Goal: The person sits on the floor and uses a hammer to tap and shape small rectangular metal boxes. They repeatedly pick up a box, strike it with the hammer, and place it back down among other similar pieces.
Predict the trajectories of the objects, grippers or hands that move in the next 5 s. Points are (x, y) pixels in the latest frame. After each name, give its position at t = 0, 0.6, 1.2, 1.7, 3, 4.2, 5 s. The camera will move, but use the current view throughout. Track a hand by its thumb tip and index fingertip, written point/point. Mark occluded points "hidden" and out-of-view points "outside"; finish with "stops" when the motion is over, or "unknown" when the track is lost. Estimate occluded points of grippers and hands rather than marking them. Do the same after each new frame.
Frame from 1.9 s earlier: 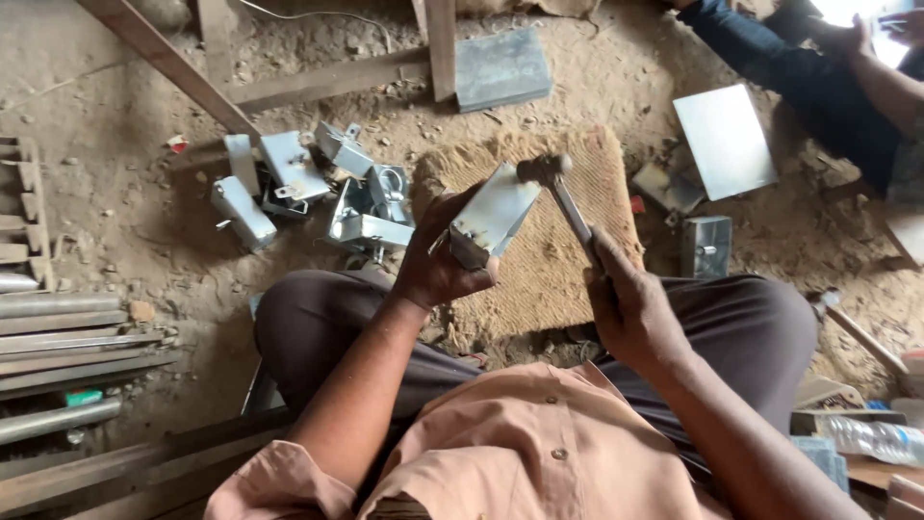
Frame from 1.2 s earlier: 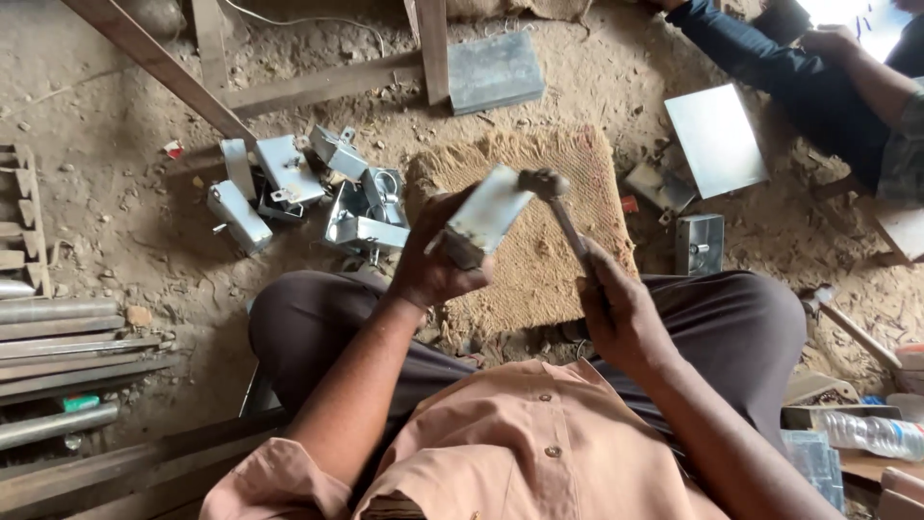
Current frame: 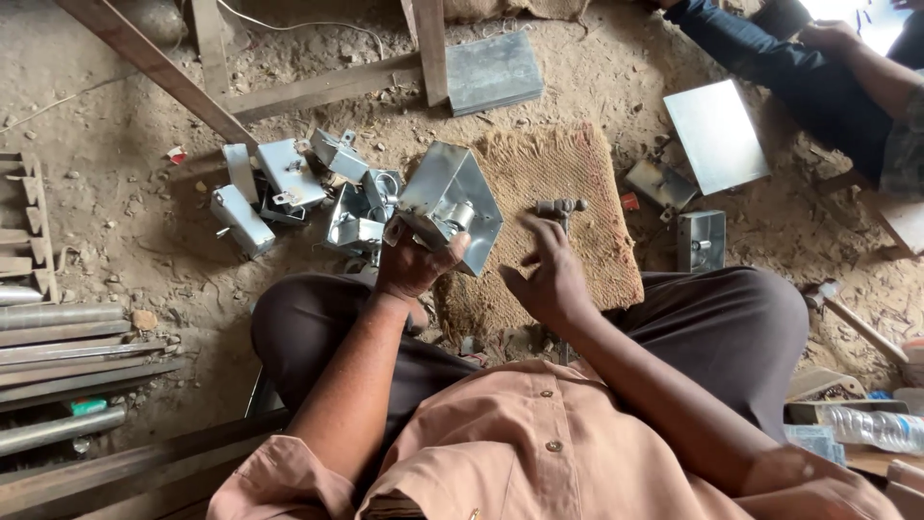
small rectangular metal box: (448, 207) (458, 202) (455, 221) (451, 242) (441, 243) stops
ball-peen hammer with metal handle: (563, 267) (563, 267) (563, 267) (563, 267) (566, 252) (648, 247) (602, 242)
left hand: (468, 234)/(442, 220) (455, 265)/(445, 197) (431, 250)/(421, 185) (435, 272)/(402, 195) (467, 226)/(462, 226) (466, 274)/(465, 192) (462, 258)/(460, 188)
right hand: (505, 272)/(521, 221) (487, 240)/(493, 249) (512, 212)/(516, 226) (502, 250)/(512, 249) (554, 262)/(562, 261) (652, 271)/(646, 244) (609, 270)/(607, 240)

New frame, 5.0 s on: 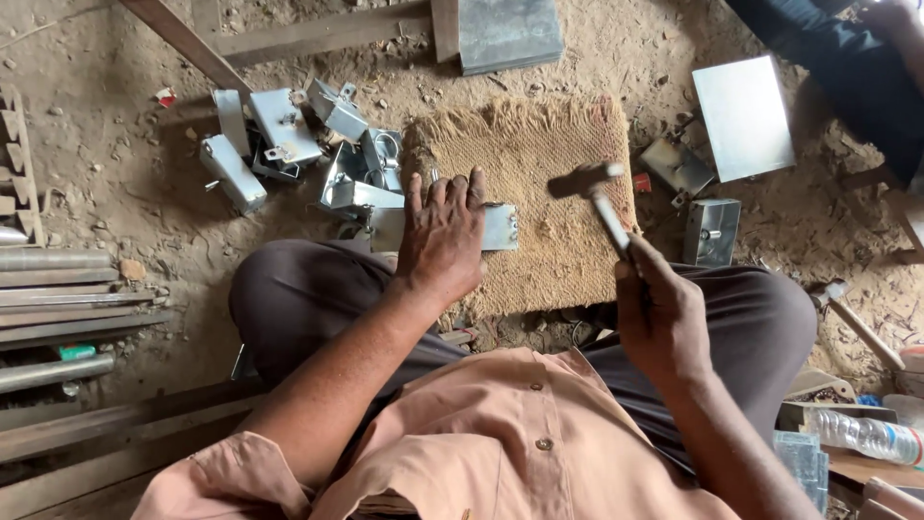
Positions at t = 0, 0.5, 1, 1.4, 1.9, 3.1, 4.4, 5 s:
small rectangular metal box: (445, 230) (441, 233) (429, 232) stops
ball-peen hammer with metal handle: (621, 240) (609, 220) (565, 225) (565, 226) (566, 228) (569, 227) (572, 224) (563, 226)
left hand: (467, 240)/(471, 166) (467, 237)/(469, 167) (480, 249)/(468, 173) (475, 256)/(466, 167) (474, 258)/(466, 170) (474, 257)/(466, 171) (475, 257)/(466, 172) (482, 254)/(463, 169)
right hand: (622, 268)/(623, 236) (599, 248)/(593, 243) (533, 233)/(537, 230) (532, 235)/(539, 235) (533, 236)/(537, 237) (532, 237)/(537, 237) (535, 237)/(539, 237) (560, 229)/(581, 212)

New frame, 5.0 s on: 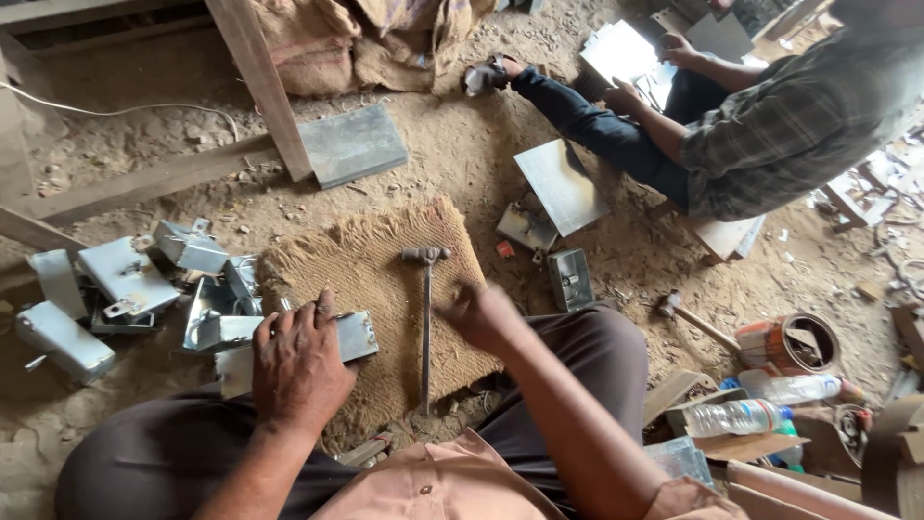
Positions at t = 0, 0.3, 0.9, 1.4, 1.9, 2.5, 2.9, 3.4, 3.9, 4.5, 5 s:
left hand: (364, 358)/(322, 284) (338, 349)/(323, 285) (366, 365)/(321, 287) (366, 353)/(322, 283) (365, 358)/(318, 286) (365, 364)/(320, 287) (360, 362)/(319, 284) (359, 361)/(319, 283) (358, 355)/(315, 291) (363, 359)/(317, 288) (363, 364)/(323, 284)
right hand: (436, 308)/(453, 283) (484, 244)/(475, 251) (625, 180)/(703, 111) (512, 271)/(507, 255) (636, 162)/(659, 105) (439, 346)/(454, 361) (436, 339)/(454, 359) (436, 339)/(453, 358) (479, 261)/(468, 277) (438, 317)/(442, 327) (436, 319)/(441, 327)

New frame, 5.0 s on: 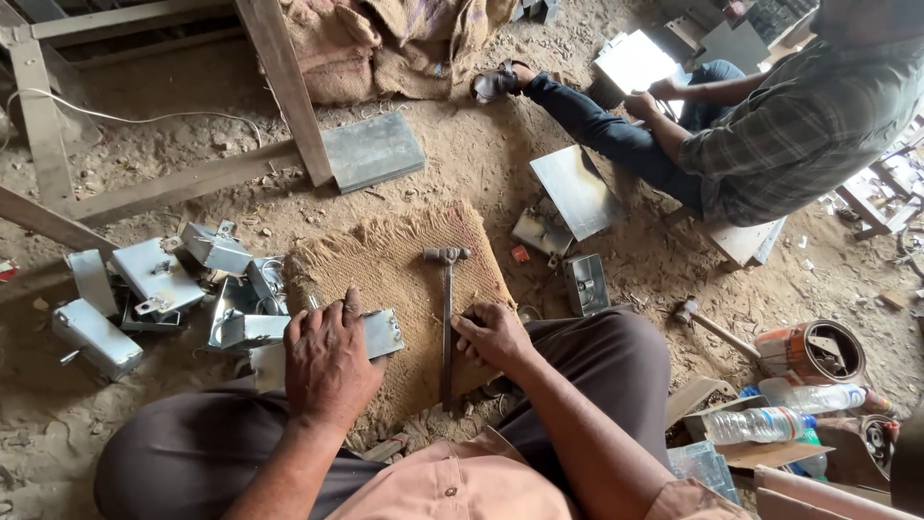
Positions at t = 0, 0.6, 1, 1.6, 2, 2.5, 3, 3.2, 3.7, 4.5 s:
right hand: (453, 319)/(458, 328) (454, 318)/(459, 329) (453, 314)/(457, 321) (459, 309)/(465, 307) (681, 183)/(774, 116) (727, 174)/(764, 136) (533, 309)/(530, 300) (516, 321)/(515, 308) (529, 284)/(536, 253) (521, 314)/(522, 303)

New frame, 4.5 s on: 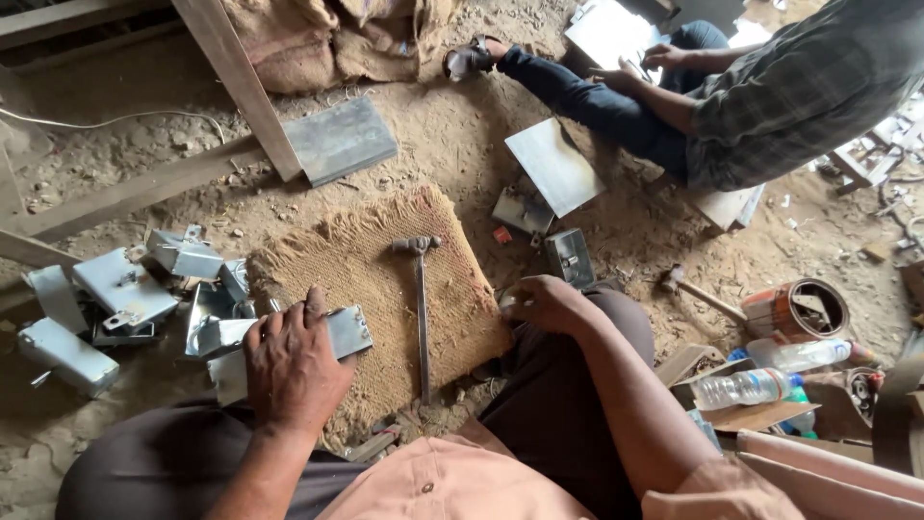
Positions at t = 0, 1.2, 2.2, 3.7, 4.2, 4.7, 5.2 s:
small rectangular metal box: (289, 355) (300, 349) (301, 347) (295, 343) (296, 342) (304, 345) (318, 355)
right hand: (509, 302)/(510, 290) (512, 304)/(511, 294) (511, 298)/(511, 283) (509, 297)/(507, 281) (509, 297)/(508, 283) (486, 284)/(501, 284) (438, 313)/(443, 306)

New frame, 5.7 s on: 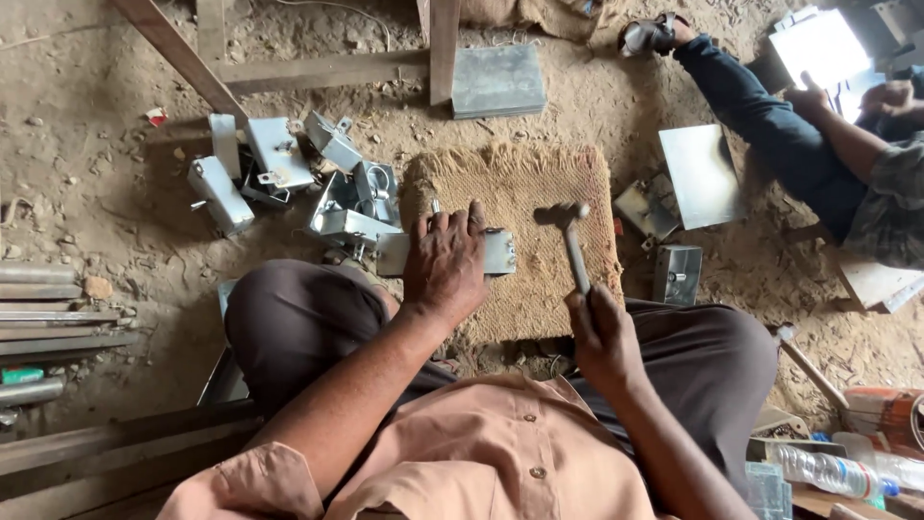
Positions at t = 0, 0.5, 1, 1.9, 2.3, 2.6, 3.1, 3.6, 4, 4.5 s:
ball-peen hammer with metal handle: (577, 269) (556, 295) (651, 238) (554, 268) (555, 267) (556, 266) (573, 264) (719, 320) (623, 304) (626, 307)
right hand: (570, 298)/(572, 312) (561, 330)/(561, 327) (621, 253)/(617, 275) (546, 289)/(548, 292) (545, 288)/(549, 295) (547, 288)/(550, 295) (566, 280)/(570, 294) (645, 321)/(629, 315) (603, 327)/(599, 326) (609, 333)/(606, 332)

